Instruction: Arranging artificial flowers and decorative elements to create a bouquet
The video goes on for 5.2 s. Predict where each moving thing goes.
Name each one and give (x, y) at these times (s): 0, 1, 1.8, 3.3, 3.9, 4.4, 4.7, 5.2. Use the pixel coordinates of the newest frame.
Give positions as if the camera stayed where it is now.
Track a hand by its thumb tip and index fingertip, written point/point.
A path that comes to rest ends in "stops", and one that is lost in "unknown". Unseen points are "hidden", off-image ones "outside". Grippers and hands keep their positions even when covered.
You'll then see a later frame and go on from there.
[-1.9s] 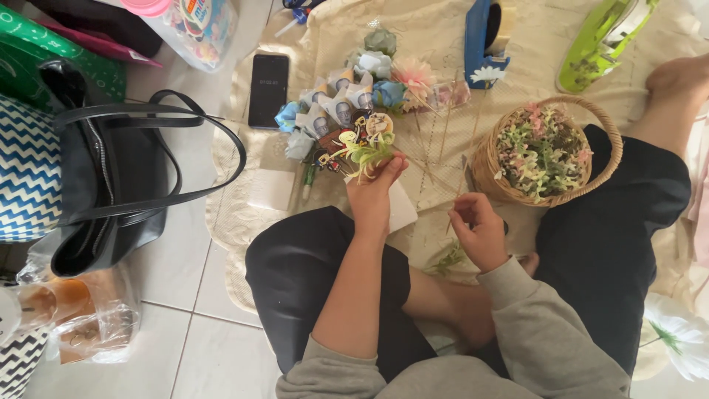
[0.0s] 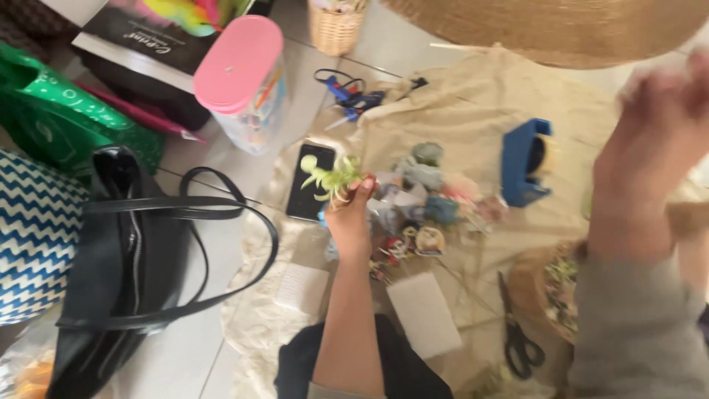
green artificial leaf sprig: (335, 177) (505, 252) (512, 268) (528, 262) (490, 239) (294, 246) (303, 234) (281, 257)
bouquet on white foam block: (405, 227) (405, 227) (405, 227) (405, 227) (405, 227) (405, 227) (398, 238) (484, 215)
wooden skewer: hidden (594, 388) outside (590, 381) (568, 378) (556, 369) stops
left hand: (370, 187)/(369, 184) (522, 287)/(525, 274) (530, 301)/(529, 294) (546, 295)/(539, 286) (514, 271)/(508, 264) (339, 256)/(337, 258) (343, 247)/(339, 247) (333, 250)/(338, 251)
right hand: (669, 76)/(667, 77) outside/(538, 397) (528, 393)/(524, 373) (548, 345)/(547, 326) (524, 350)/(518, 334) (462, 328)/(477, 304) (434, 336)/(442, 311) (473, 340)/(484, 299)

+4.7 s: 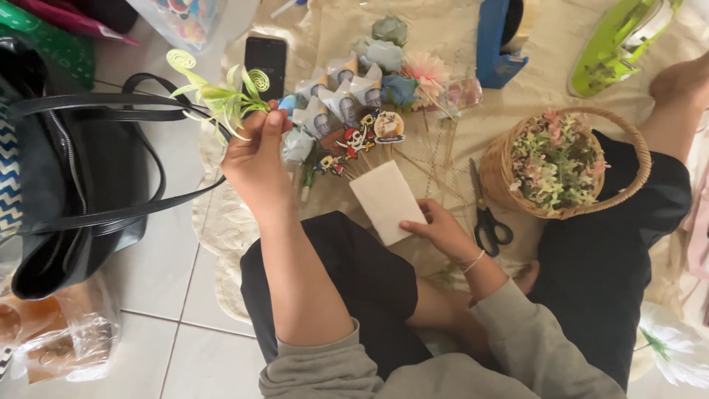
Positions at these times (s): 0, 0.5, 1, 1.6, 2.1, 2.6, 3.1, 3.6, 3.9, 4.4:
green artificial leaf sprig: (225, 98) (193, 112) (307, 71) (266, 81) (405, 89) (417, 100) (410, 97) (405, 95) (429, 100) (435, 105)
bouquet on white foam block: (354, 127) (431, 80) (456, 91) (395, 100) (389, 101) stops
wooden skewer: hidden hidden hidden hidden (446, 175) (457, 183) (457, 180) (462, 184) (461, 181) (457, 184)
left hand: (273, 115)/(269, 115) (253, 108)/(257, 108) (355, 112)/(358, 112) (312, 95)/(307, 92) (427, 120)/(425, 111) (441, 130)/(441, 122) (432, 127)/(436, 118) (434, 124)/(434, 116) (448, 135)/(446, 127) (457, 140)/(450, 134)
right hand: (398, 226)/(410, 206) (430, 221)/(445, 184) (440, 231)/(455, 192) (400, 203)/(404, 197) (473, 206)/(476, 202) (462, 210)/(460, 200) (465, 211)/(464, 201) (472, 208)/(470, 200) (465, 204)/(466, 194) (458, 205)/(457, 194)

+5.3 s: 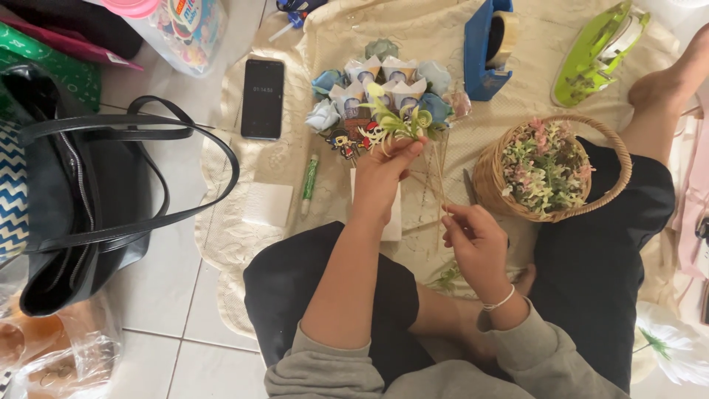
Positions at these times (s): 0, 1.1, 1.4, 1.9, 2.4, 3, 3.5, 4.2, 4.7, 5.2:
green artificial leaf sprig: (399, 122) (401, 111) (395, 110) (399, 104) (397, 101) (393, 100) (395, 101) (421, 110) (433, 115) (446, 106)
wooden skewer: (440, 194) (435, 195) (432, 206) (429, 196) (430, 194) (429, 191) (429, 190) (439, 214) (436, 210) (427, 204)
piece of clear tape: hidden hidden hidden hidden hidden (504, 71) (503, 80) (455, 113) (453, 123) (446, 135)
left hand: (419, 148)/(416, 143) (420, 144)/(420, 129) (416, 141)/(416, 128) (416, 135)/(416, 122) (414, 134)/(413, 120) (414, 130)/(413, 117) (414, 131)/(413, 116) (431, 152)/(431, 137) (447, 154)/(436, 143) (444, 149)/(438, 136)
right hand: (446, 218)/(445, 208) (437, 217)/(436, 205) (457, 159)/(444, 157) (508, 45)/(510, 65) (512, 71)/(516, 79) (507, 79)/(509, 77) (503, 90)/(506, 91) (462, 168)/(452, 98) (452, 155)/(456, 100) (446, 146)/(446, 133)

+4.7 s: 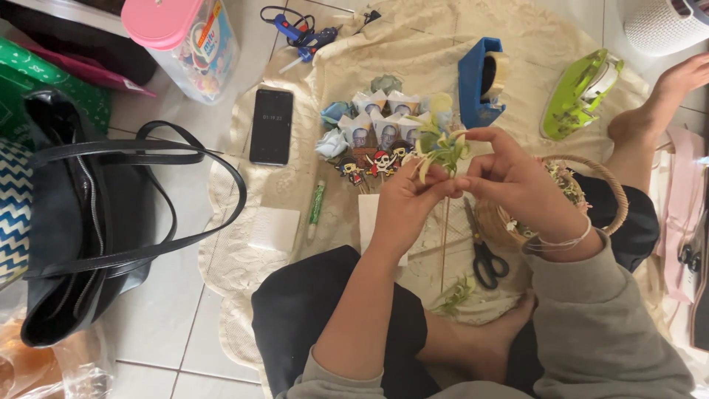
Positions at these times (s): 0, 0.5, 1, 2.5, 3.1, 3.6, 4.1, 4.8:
green artificial leaf sprig: (441, 150) (453, 141) (464, 144) (447, 126) (449, 122) (446, 117) (444, 117) (465, 115)
wooden skewer: (445, 238) (436, 232) (431, 232) (438, 217) (440, 214) (440, 204) (440, 204) (444, 171)
left hand: (455, 185)/(443, 175) (451, 181)/(444, 168) (446, 180)/(444, 164) (440, 172)/(437, 161) (438, 172)/(430, 167) (433, 168)/(435, 152) (432, 169)/(435, 154) (444, 177)/(443, 165)
right hand: (460, 186)/(462, 136) (454, 178)/(453, 166) (455, 176)/(462, 168) (445, 165)/(447, 156) (444, 157)/(449, 152) (439, 156)/(445, 153) (437, 162)/(443, 145) (454, 152)/(461, 149)

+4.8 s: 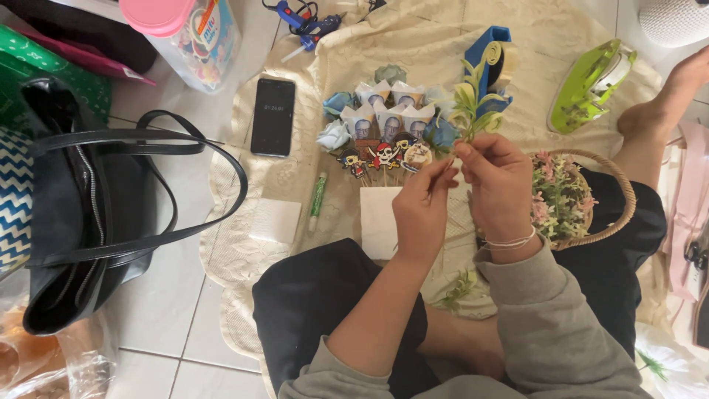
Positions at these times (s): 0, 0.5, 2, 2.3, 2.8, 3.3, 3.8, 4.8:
green artificial leaf sprig: (474, 109) (478, 107) (530, 114) (543, 112) (563, 109) (576, 132) (571, 118) (551, 106)
wooden skewer: (451, 166) (457, 170) (463, 221) (467, 216) (484, 208) (497, 225) (497, 202) (497, 202)
left hand: (450, 172)/(450, 160) (451, 174)/(463, 170) (470, 189)/(485, 191) (473, 190)/(486, 190) (484, 198)/(497, 200) (489, 223)/(497, 232) (489, 206)/(501, 202) (488, 205)/(497, 201)
right hand: (461, 146)/(469, 144) (470, 149)/(475, 147) (496, 154)/(501, 156) (495, 151)/(505, 160) (516, 158)/(530, 151) (531, 190)/(526, 184) (530, 165)/(529, 158) (521, 179)/(515, 175)

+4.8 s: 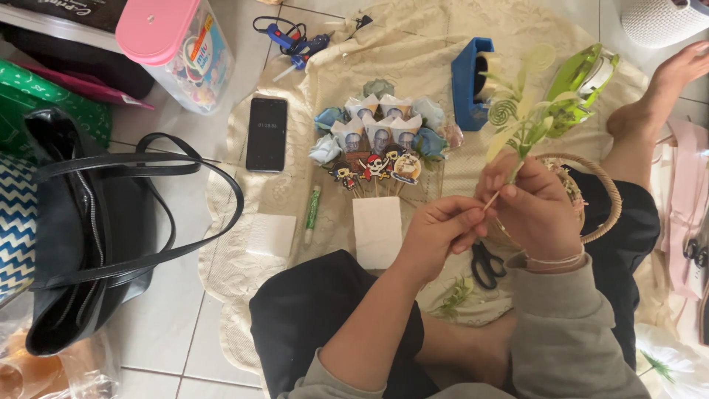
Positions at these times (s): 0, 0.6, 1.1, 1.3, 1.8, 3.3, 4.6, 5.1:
green artificial leaf sprig: (528, 116) (547, 132) (562, 141) (557, 135) (535, 142) (449, 169) (424, 194) (437, 183)
wooden skewer: (484, 211) (493, 221) (479, 202) (493, 217) (494, 220) hidden (432, 254) (441, 252)
left hand: (476, 214)/(485, 210) (484, 222)/(491, 216) (473, 211)/(479, 205) (484, 221)/(492, 218) (483, 224)/(487, 218) (455, 197)/(440, 185) (418, 186)/(394, 140) (410, 173)/(393, 160)
right hand: (505, 188)/(498, 184) (520, 197)/(509, 200) (514, 184)/(504, 180) (529, 196)/(513, 197) (521, 199)/(516, 200) (447, 205)/(463, 213) (428, 237)/(436, 232) (439, 224)/(445, 225)

